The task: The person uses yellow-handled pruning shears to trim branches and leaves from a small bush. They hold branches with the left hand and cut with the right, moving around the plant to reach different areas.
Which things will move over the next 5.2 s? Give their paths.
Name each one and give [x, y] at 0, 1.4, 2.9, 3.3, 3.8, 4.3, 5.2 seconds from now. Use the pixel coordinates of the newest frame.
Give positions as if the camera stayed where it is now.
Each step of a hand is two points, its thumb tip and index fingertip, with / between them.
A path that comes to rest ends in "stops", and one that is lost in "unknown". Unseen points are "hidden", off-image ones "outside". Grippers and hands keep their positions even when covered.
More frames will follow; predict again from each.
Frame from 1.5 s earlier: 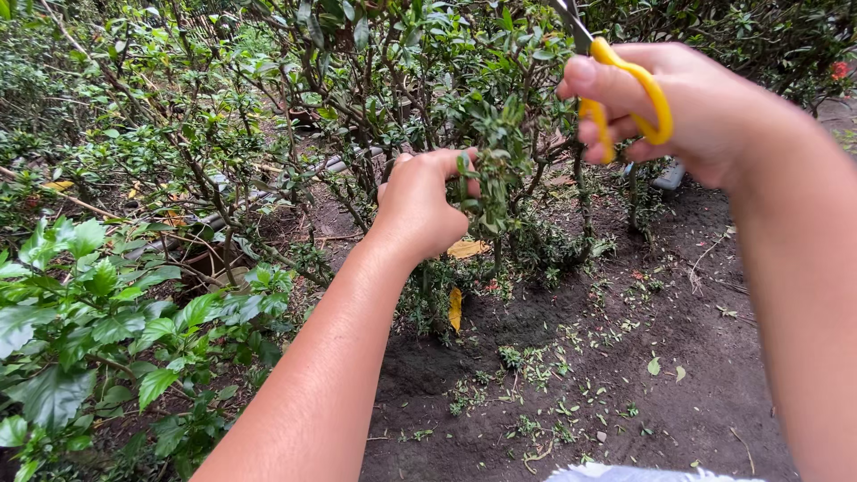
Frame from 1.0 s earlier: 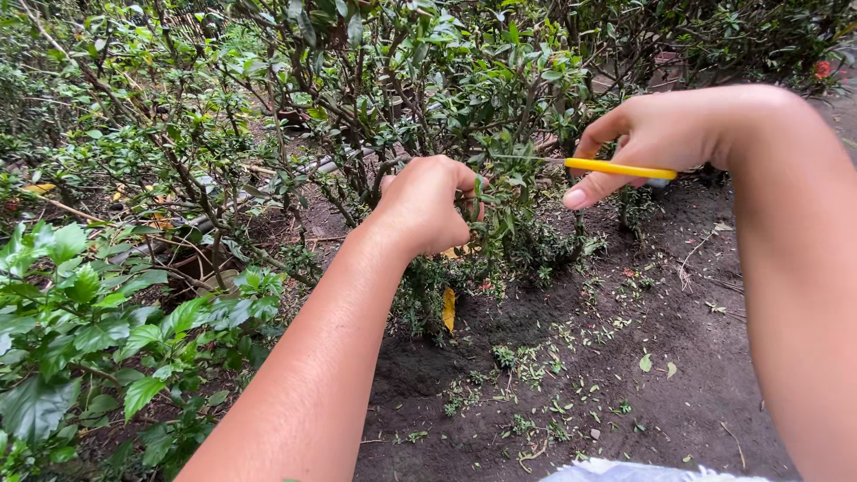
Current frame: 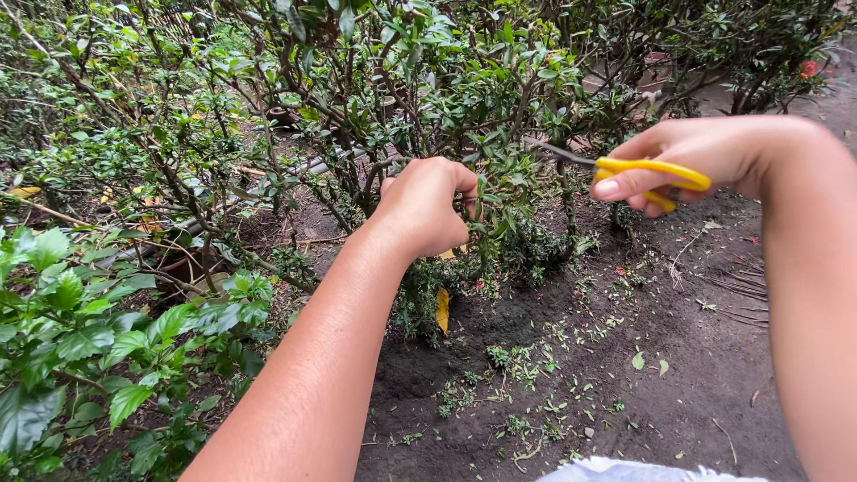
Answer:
yellow-handled scissors: [619, 169] [616, 117] [541, 144] [514, 152] [545, 155] [515, 175] [473, 165]
left hand: [446, 230]/[463, 220] [458, 227]/[476, 218] [387, 105]/[374, 95] [365, 92]/[358, 110] [370, 103]/[362, 127] [345, 108]/[340, 122] [343, 134]/[336, 151]
right hand: [591, 195]/[602, 196] [608, 179]/[611, 107] [522, 189]/[566, 177] [529, 172]/[506, 156] [544, 166]/[532, 159] [519, 193]/[515, 182] [476, 202]/[486, 154]

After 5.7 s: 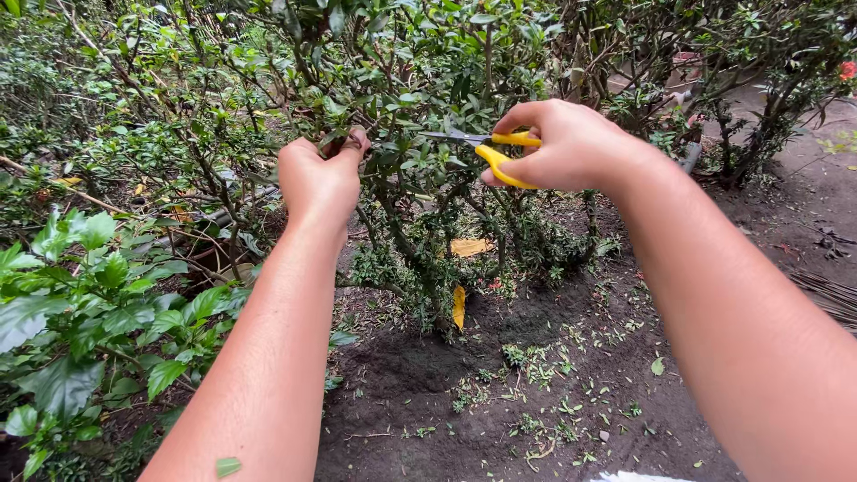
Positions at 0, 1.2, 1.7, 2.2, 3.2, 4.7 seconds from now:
yellow-handled scissors: [490, 147] [530, 184] [522, 171] [553, 149] [540, 136] [515, 95]
left hand: [363, 134]/[355, 151] [363, 139]/[362, 149] [366, 141]/[366, 152] [369, 133]/[370, 135] [386, 133]/[375, 152] [398, 121]/[385, 142]
right hand: [487, 183]/[503, 137] [536, 162]/[506, 220] [533, 153]/[498, 202] [539, 182]/[573, 158] [533, 161]/[557, 144] [523, 120]/[529, 89]

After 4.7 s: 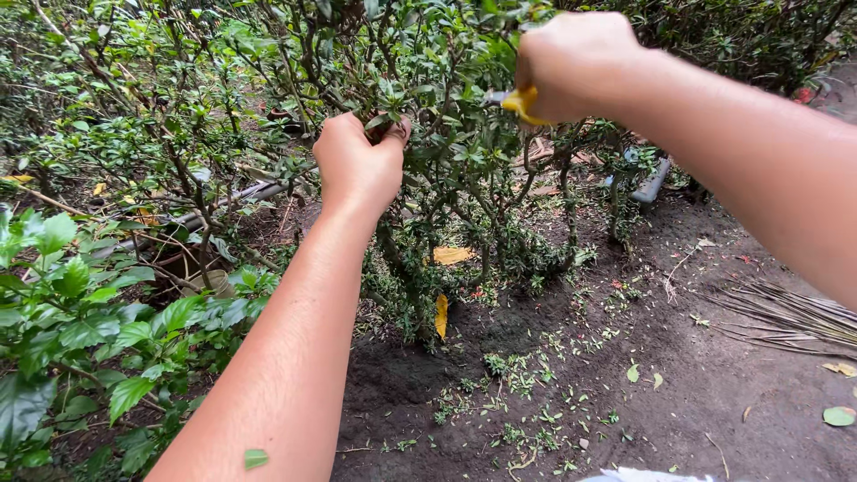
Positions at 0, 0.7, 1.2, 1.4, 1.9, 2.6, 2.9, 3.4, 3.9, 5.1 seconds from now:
yellow-handled scissors: [517, 103] [580, 151] [589, 148] [577, 162] [556, 181] [528, 170] [563, 159] [561, 157] [558, 167] [562, 154]
left hand: [404, 123]/[389, 143] [398, 110]/[379, 132] [393, 113]/[382, 125] [396, 113]/[378, 133] [399, 111]/[381, 132] [417, 108]/[401, 130] [423, 104]/[402, 129] [439, 111]/[417, 135] [437, 113]/[415, 132] [466, 103]/[450, 79]
right hand: [525, 128]/[530, 97] [587, 199]/[589, 129] [577, 186]/[601, 146] [562, 197]/[591, 159] [542, 227]/[548, 165] [524, 213]/[547, 161] [540, 201]/[569, 162] [543, 189]/[570, 161] [537, 198]/[554, 176] [535, 187]/[554, 168]

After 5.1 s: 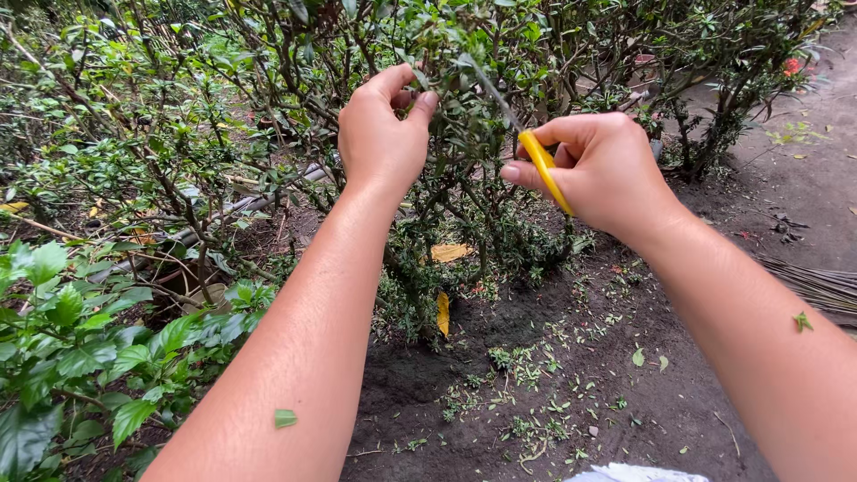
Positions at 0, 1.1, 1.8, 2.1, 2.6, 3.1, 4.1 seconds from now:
yellow-handled scissors: [529, 141] [572, 153] [525, 138] [521, 154] [552, 130] [540, 135] [473, 152]
left hand: [430, 96]/[414, 73] [458, 126]/[449, 121] [462, 129]/[452, 130] [452, 130]/[447, 122] [447, 120]/[443, 96] [459, 129]/[456, 98] [333, 11]/outside
right hand: [504, 176]/[523, 156] [554, 190]/[568, 163] [489, 139]/[496, 175] [490, 157]/[502, 192] [544, 117]/[518, 174] [519, 138]/[518, 178] [445, 170]/[448, 197]

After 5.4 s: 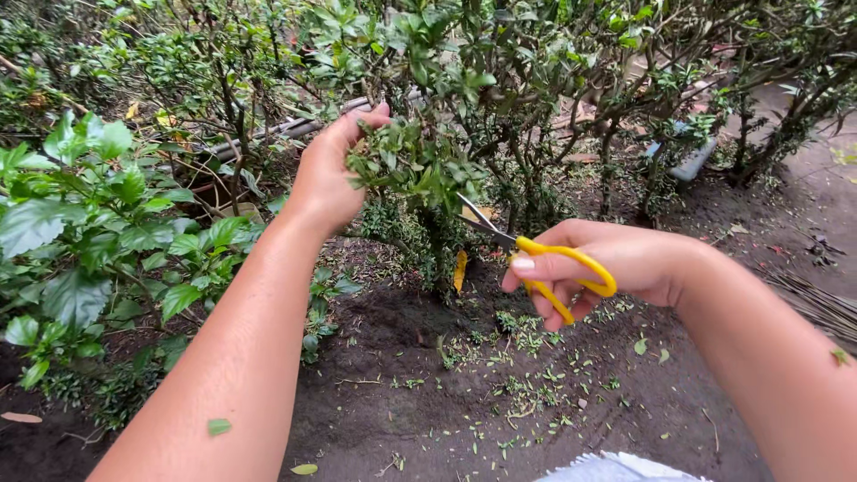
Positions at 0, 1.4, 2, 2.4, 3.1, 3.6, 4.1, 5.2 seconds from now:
yellow-handled scissors: [533, 254] [544, 269] [530, 254] [527, 244] [510, 225] [530, 257] [535, 237] [577, 232]
left hand: [370, 176]/[393, 125] [434, 153]/[418, 138] [438, 141]/[415, 144] [441, 169]/[420, 150] [438, 170]/[432, 154] [433, 174]/[431, 152] [439, 176]/[436, 158] [436, 186]/[428, 164]
right hand: [509, 255]/[515, 291] [521, 267]/[531, 293] [506, 272]/[528, 276] [501, 259]/[531, 272] [489, 229]/[510, 250] [497, 263]/[538, 274] [504, 245]/[541, 258] [552, 254]/[595, 240]

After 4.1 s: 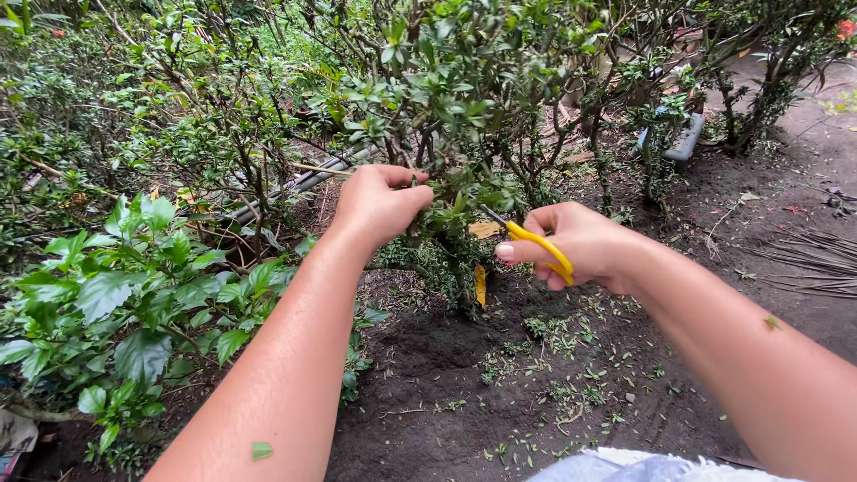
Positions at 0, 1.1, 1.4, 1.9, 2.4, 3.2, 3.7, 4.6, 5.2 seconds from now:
yellow-handled scissors: [522, 237] [562, 226] [539, 217] [548, 215] [567, 227] [562, 211] [588, 230] stops
left hand: [425, 196]/[421, 181] [424, 207]/[414, 187] [430, 216]/[420, 194] [439, 216]/[429, 193] [454, 214]/[440, 192] stops
right hand: [494, 249]/[532, 256] [541, 250]/[581, 229] [527, 248]/[570, 219] [541, 252]/[582, 213] [561, 264]/[598, 216] [556, 250]/[597, 208] [575, 273]/[618, 232] [575, 240]/[597, 244] [566, 248]/[604, 237]

